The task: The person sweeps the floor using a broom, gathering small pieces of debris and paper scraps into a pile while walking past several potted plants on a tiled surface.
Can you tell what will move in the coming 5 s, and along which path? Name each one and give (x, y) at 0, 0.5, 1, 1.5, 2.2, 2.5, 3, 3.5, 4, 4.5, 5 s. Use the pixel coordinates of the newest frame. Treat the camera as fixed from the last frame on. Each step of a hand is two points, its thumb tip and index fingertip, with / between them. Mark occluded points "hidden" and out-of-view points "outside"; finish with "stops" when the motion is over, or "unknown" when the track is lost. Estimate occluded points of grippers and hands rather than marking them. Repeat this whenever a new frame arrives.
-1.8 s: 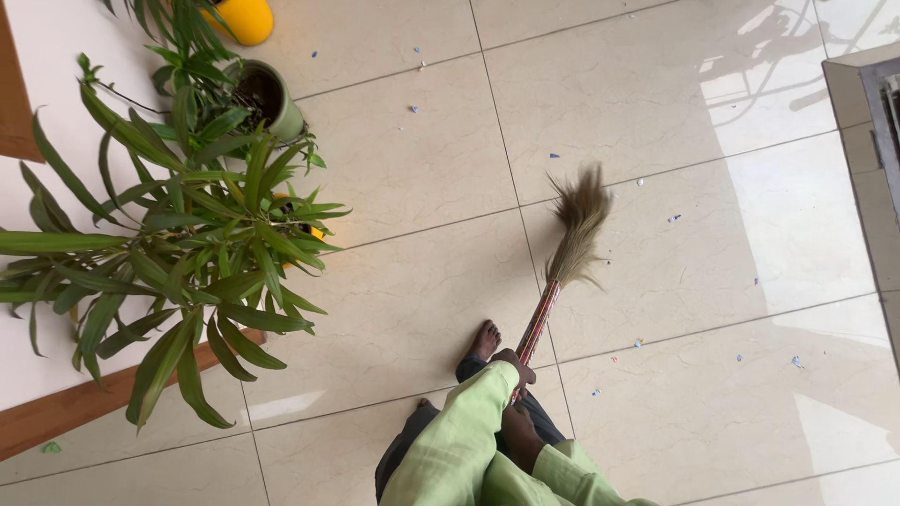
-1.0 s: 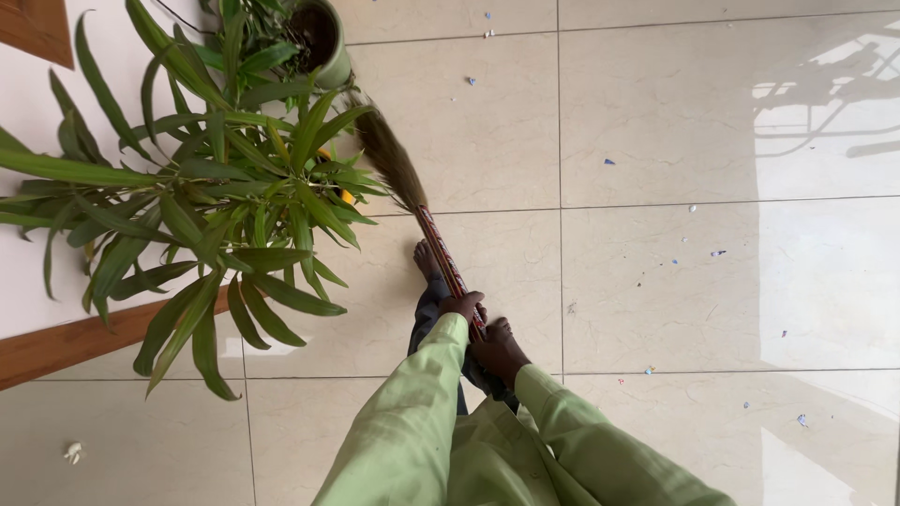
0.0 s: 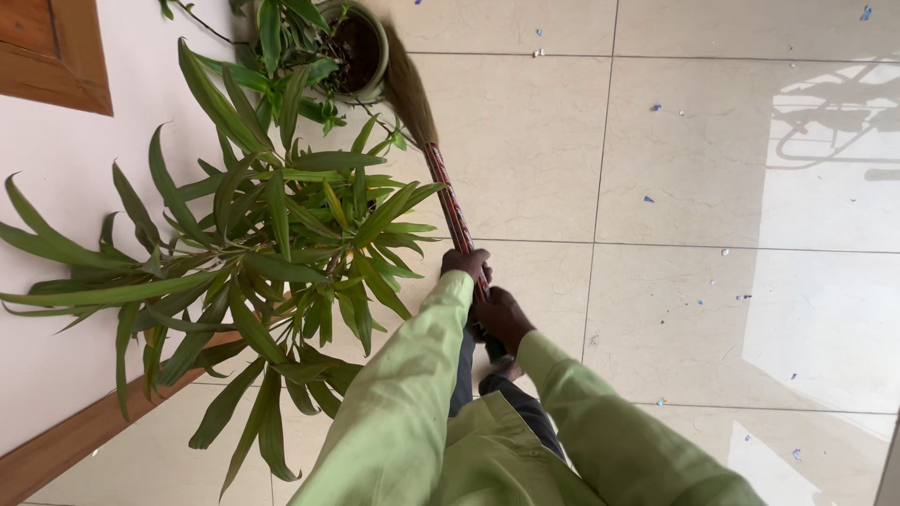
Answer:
grass broom with red patterned handle: (440, 176) (565, 231) (481, 107) (532, 95) outside (444, 1) outside outside outside outside outside
left hand: (487, 253)/(483, 265) (540, 325)/(528, 324) (511, 227)/(499, 231) (560, 196)/(553, 203) (543, 116)/(534, 127) (510, 89)/(504, 97) (553, 74)/(539, 84) outside (583, 21)/(573, 35) outside outside
right hand: (472, 306)/(473, 308) (503, 346)/(494, 344) (481, 268)/(474, 265) (536, 213)/(527, 213) (530, 144)/(525, 150) (506, 122)/(510, 127) (502, 84)/(495, 93) (470, 4)/(475, 7) outside outside outside

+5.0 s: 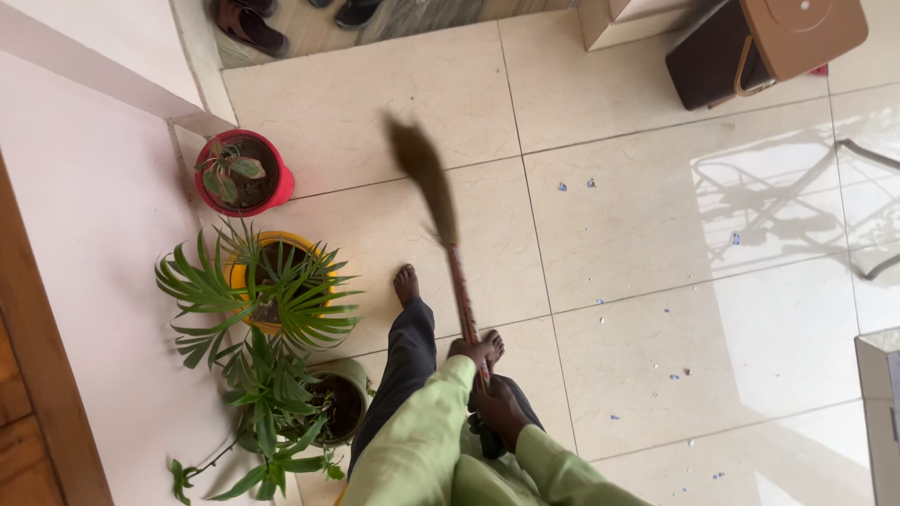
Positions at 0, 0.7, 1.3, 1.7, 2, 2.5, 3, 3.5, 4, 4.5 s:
grass broom with red patterned handle: (456, 264) (372, 172) (485, 243) (481, 201) (516, 251) (612, 362) (562, 297) (597, 380) (561, 278) (583, 485)
left hand: (495, 345)/(494, 347) (416, 258)/(413, 266) (470, 334)/(460, 342) (467, 295)/(456, 305) (488, 329)/(479, 335) (533, 417)/(535, 388) (506, 372)/(495, 376) (509, 419)/(498, 411) (506, 344)/(500, 339) outside
right hand: (466, 394)/(467, 395) (389, 311)/(406, 307) (422, 349)/(424, 350) (428, 327)/(437, 328) (462, 356)/(466, 354) (503, 416)/(505, 410) (487, 404)/(490, 395) (492, 412)/(491, 408) (486, 372)/(486, 375) outside

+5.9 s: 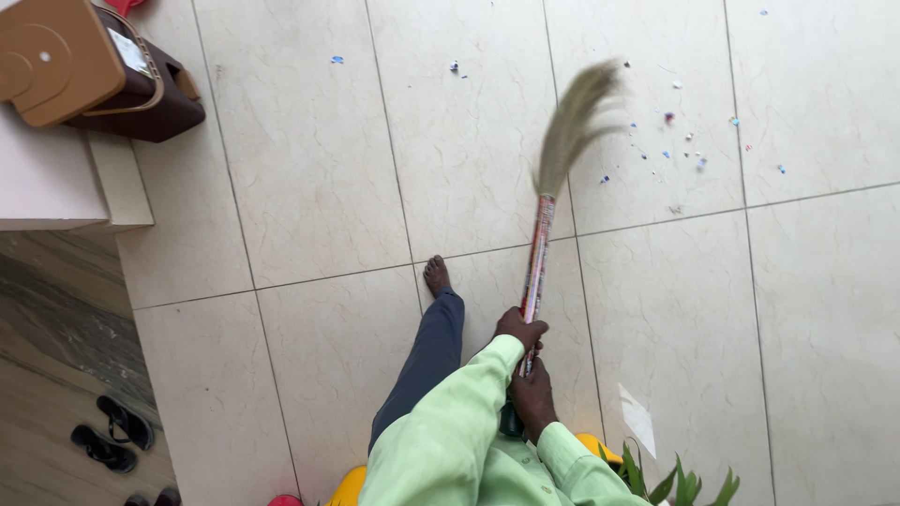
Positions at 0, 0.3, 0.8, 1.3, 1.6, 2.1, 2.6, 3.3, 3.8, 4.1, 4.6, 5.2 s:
grass broom with red patterned handle: (543, 218) (395, 197) (472, 191) (407, 145) (348, 175) (542, 91) (426, 65) (366, 48) outside outside outside outside
left hand: (543, 325)/(531, 323) (459, 275)/(452, 275) (499, 281)/(494, 286) (463, 237)/(460, 243) (428, 226)/(430, 235) (562, 187)/(553, 194) (493, 155)/(488, 163) (432, 124)/(431, 135) (435, 62)/(430, 74) (394, 56)/(390, 62) (501, 74)/(495, 82) outside
right hand: (510, 365)/(515, 359) (447, 333)/(464, 318) (464, 312)/(469, 314) (436, 288)/(448, 277) (420, 270)/(436, 264) (530, 207)/(531, 216) (489, 198)/(491, 189) (404, 140)/(418, 143) (393, 83)/(414, 80) (372, 66)/(391, 70) (475, 58)/(481, 66) outside

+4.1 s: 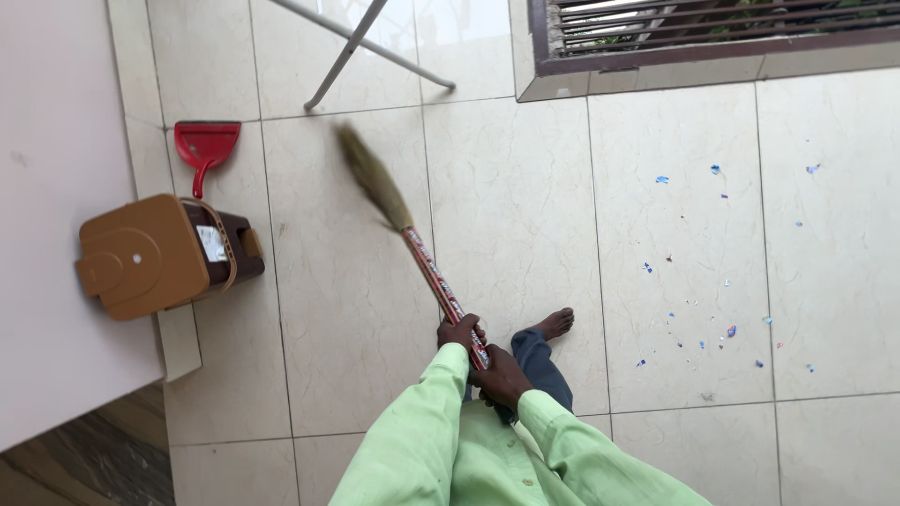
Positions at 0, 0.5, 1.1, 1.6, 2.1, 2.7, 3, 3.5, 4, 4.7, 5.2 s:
grass broom with red patterned handle: (418, 249) (561, 247) (607, 175) (652, 200) (709, 109) (663, 180) (760, 211) (679, 177) (768, 252) (754, 176) (848, 119)
left hand: (475, 318)/(469, 319) (571, 338)/(564, 340) (606, 275)/(596, 278) (628, 290)/(619, 298) (662, 206)/(648, 206) (631, 264)/(620, 267) (690, 283)/(676, 280) (644, 265)/(634, 273) (688, 319)/(673, 316) (668, 241)/(655, 246) (732, 183)/(718, 184)
right hand: (466, 374)/(480, 363) (562, 375)/(563, 367) (603, 316)/(604, 306) (634, 308)/(630, 305) (633, 219)/(634, 221) (626, 268)/(622, 268) (680, 274)/(672, 284) (661, 288)/(660, 281) (712, 311)/(704, 317) (718, 213)/(710, 222) (768, 136)/(755, 150)

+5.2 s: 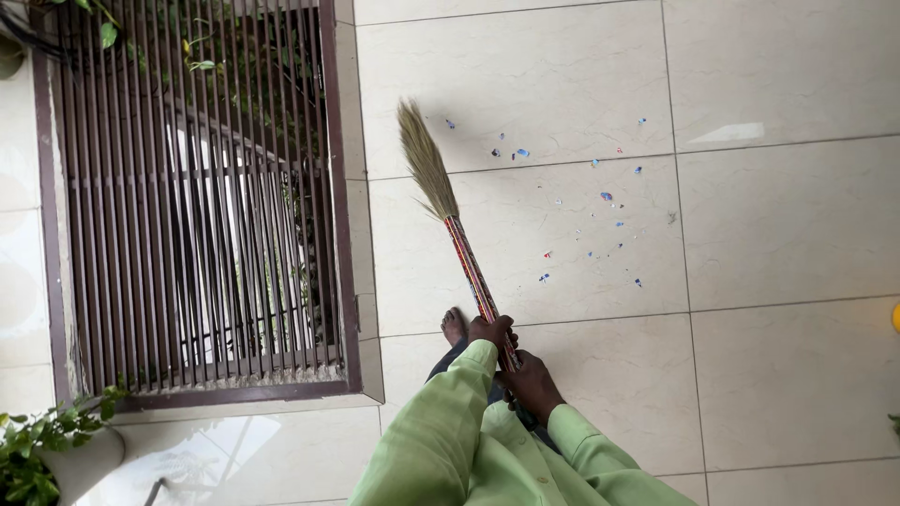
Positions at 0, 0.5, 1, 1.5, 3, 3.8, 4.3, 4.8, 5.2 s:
grass broom with red patterned handle: (458, 238) (569, 277) (637, 387) (526, 268) (506, 216) (560, 248) (680, 237) (641, 239) (639, 79)
left hand: (508, 319)/(508, 327) (558, 382)/(545, 377) (572, 466)/(560, 448) (489, 337)/(478, 339) (469, 315)/(456, 309) (534, 321)/(524, 326) (628, 339)/(608, 327) (602, 309)/(587, 313) (608, 177)/(597, 180)
right hand: (495, 375)/(502, 369) (524, 425)/(527, 425) (533, 477)/(526, 475) (455, 348)/(454, 354) (429, 334)/(437, 337) (515, 329)/(513, 335) (596, 347)/(596, 353) (575, 297)/(565, 304) (606, 164)/(611, 175)

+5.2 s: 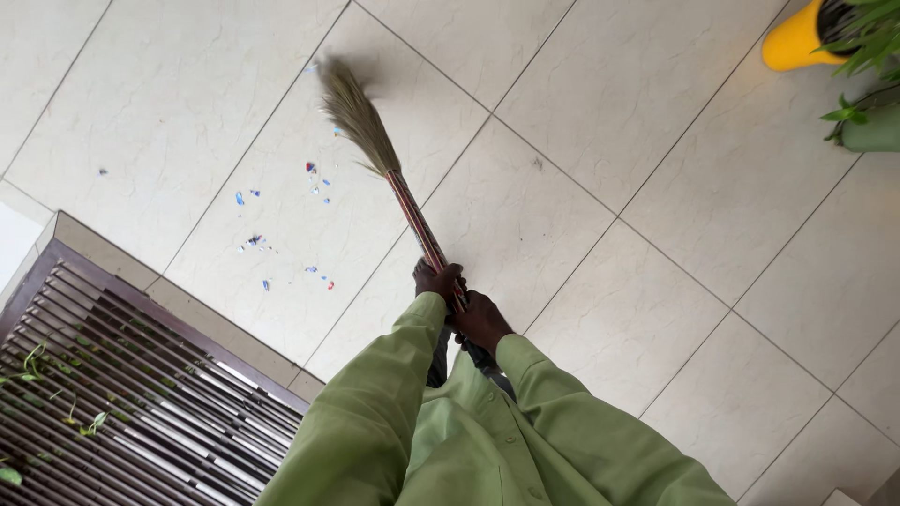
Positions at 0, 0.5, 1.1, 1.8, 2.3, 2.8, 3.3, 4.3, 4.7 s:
grass broom with red patterned handle: (402, 193) (542, 185) (423, 129) (571, 75) (390, 2) outside outside outside outside
left hand: (458, 268)/(454, 274) (548, 284)/(534, 284) (482, 201)/(478, 215) (586, 171)/(569, 176) (463, 94)/(462, 106) (544, 80)/(525, 90) (452, 70)/(451, 83) outside outside
right hand: (443, 320)/(456, 313) (515, 312)/(517, 321) (480, 240)/(488, 233) (558, 178)/(556, 195) (449, 93)/(460, 96) (509, 93)/(510, 104) (436, 72)/(445, 75) outside outside

